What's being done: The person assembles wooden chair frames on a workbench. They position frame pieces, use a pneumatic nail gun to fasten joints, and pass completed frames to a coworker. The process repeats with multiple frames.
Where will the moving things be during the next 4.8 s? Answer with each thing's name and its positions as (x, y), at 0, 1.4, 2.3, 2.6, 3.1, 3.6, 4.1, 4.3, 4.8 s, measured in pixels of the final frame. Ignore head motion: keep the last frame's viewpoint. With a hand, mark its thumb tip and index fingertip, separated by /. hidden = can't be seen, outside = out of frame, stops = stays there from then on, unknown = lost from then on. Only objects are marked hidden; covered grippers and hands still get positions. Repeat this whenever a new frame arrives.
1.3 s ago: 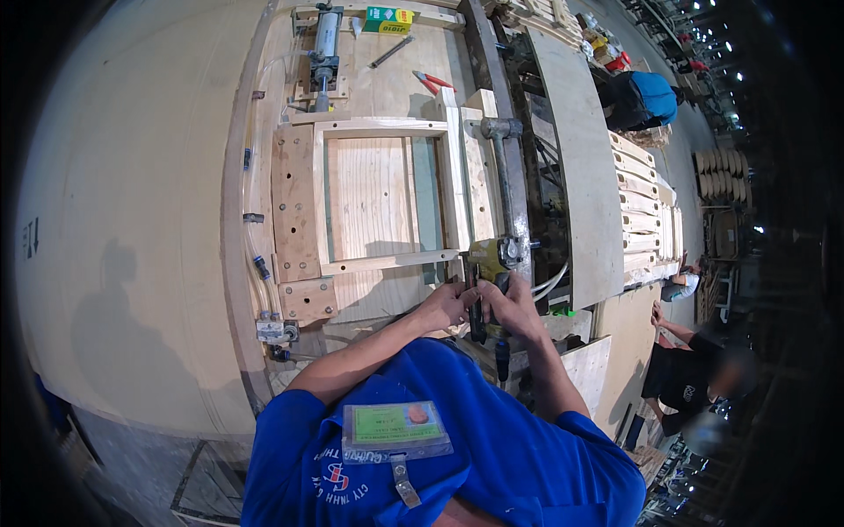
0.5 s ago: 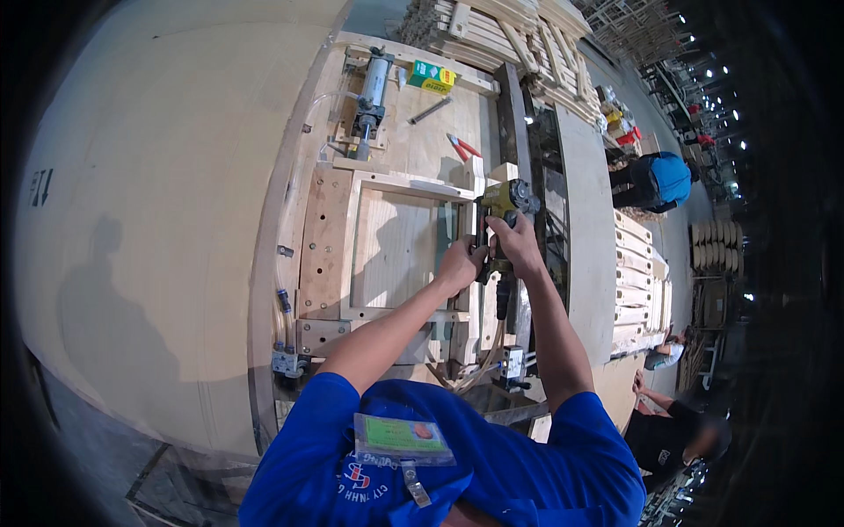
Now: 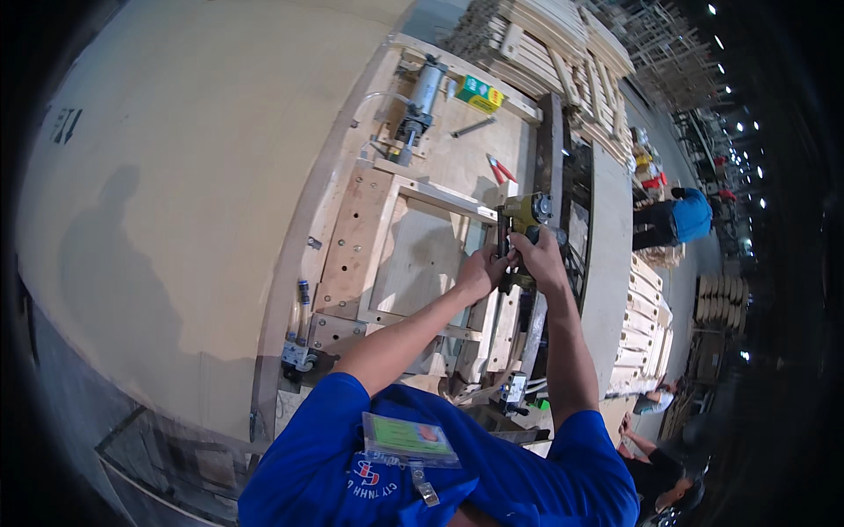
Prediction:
yellow pneumatic nail gun: (525, 223) (405, 300) (414, 306) (551, 325) (589, 360) (593, 367) stops
left hand: (515, 253)/(503, 260) (431, 309)/(442, 313) (427, 336)/(434, 336) (347, 336)/(342, 328) (358, 357)/(352, 348) (436, 338)/(439, 319) (430, 331)/(430, 316) (433, 332)/(430, 318) (438, 332)/(439, 315)
right hand: (512, 232)/(513, 231) (416, 324)/(402, 303) (422, 332)/(414, 312) (536, 337)/(535, 346) (587, 358)/(603, 356) (504, 385)/(495, 388) (511, 387)/(509, 387) (524, 373)/(523, 368) (466, 294)/(478, 274)

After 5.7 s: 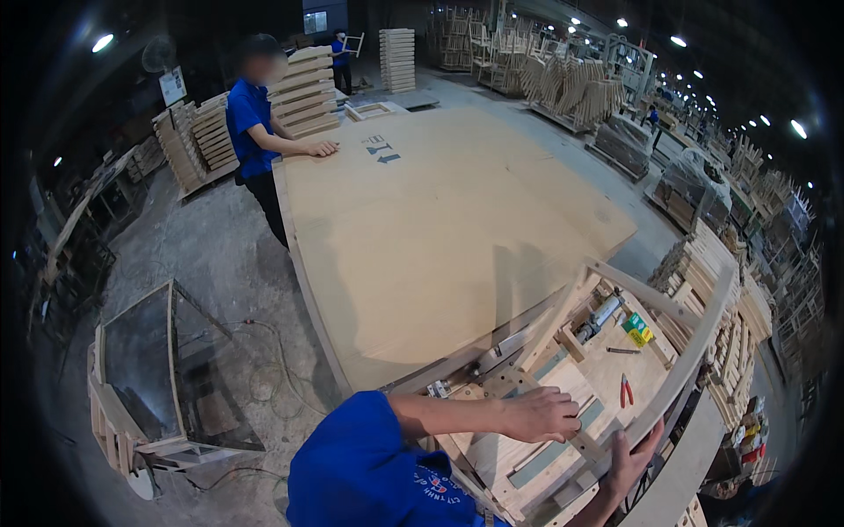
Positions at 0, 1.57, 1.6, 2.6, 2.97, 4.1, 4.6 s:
wooden chair frame: (620, 356) (354, 185) (352, 178) (289, 137) (289, 137) (289, 137) hidden
left hand: (561, 440)/(568, 427) (385, 228)/(379, 209) (390, 228)/(384, 210) (408, 268)/(398, 252) (411, 286)/(402, 270) (403, 320)/(392, 305) (405, 320)/(392, 306)
right hand: (619, 435)/(655, 410) (531, 461)/(545, 446) (529, 462)/(543, 448) (476, 473)/(483, 469) (479, 471)/(485, 468) stops

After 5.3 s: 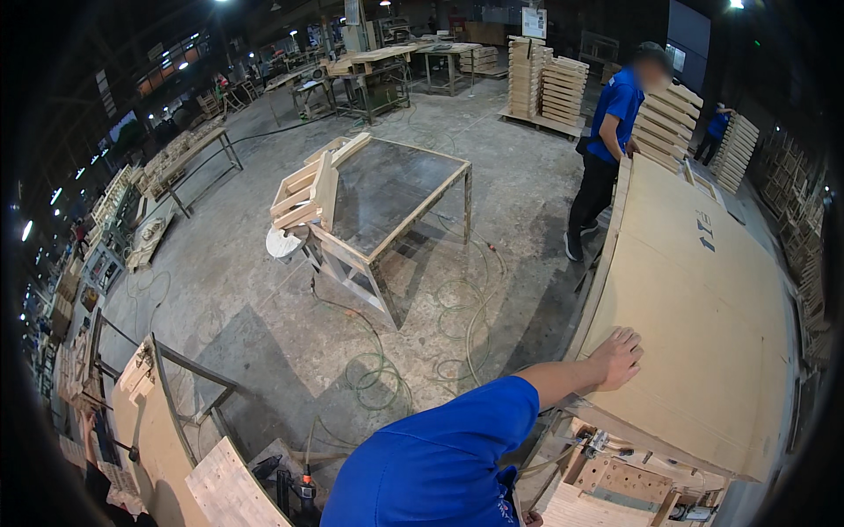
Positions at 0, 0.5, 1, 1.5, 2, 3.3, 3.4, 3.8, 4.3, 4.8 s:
left hand: (638, 370)/(640, 353) (638, 369)/(639, 355) (637, 369)/(639, 355) (637, 371)/(638, 355) (636, 370)/(637, 354) (641, 373)/(640, 365) (643, 370)/(641, 363) (641, 370)/(646, 361) (638, 369)/(645, 362) (631, 389)/(631, 382)
right hand: (528, 510)/(525, 509) (525, 514)/(528, 512) (526, 516)/(531, 511) (526, 517)/(532, 510) (526, 517)/(531, 511) outside outside (478, 522)/outside (480, 523)/outside (485, 522)/(489, 525)

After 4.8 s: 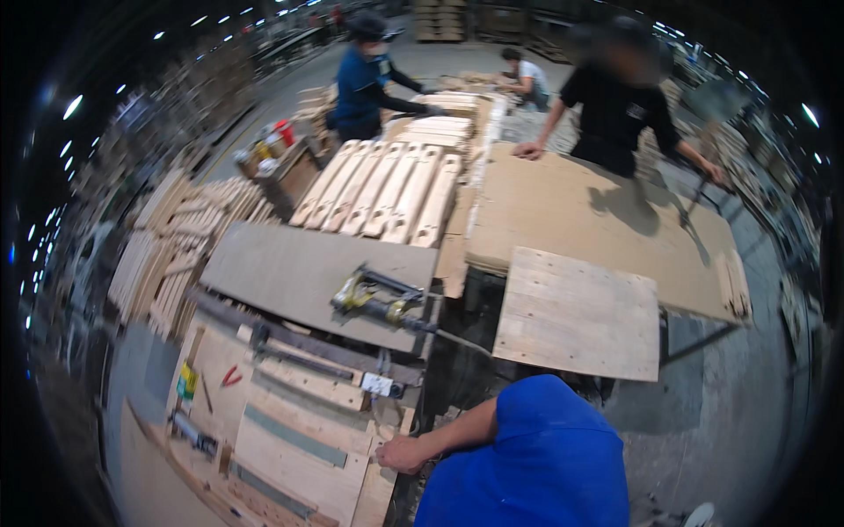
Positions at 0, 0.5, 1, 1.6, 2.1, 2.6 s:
left hand: outside outside (279, 526)/outside outside outside outside
right hand: (395, 467)/(390, 463) (394, 467)/(384, 463) (393, 466)/(376, 459) stops

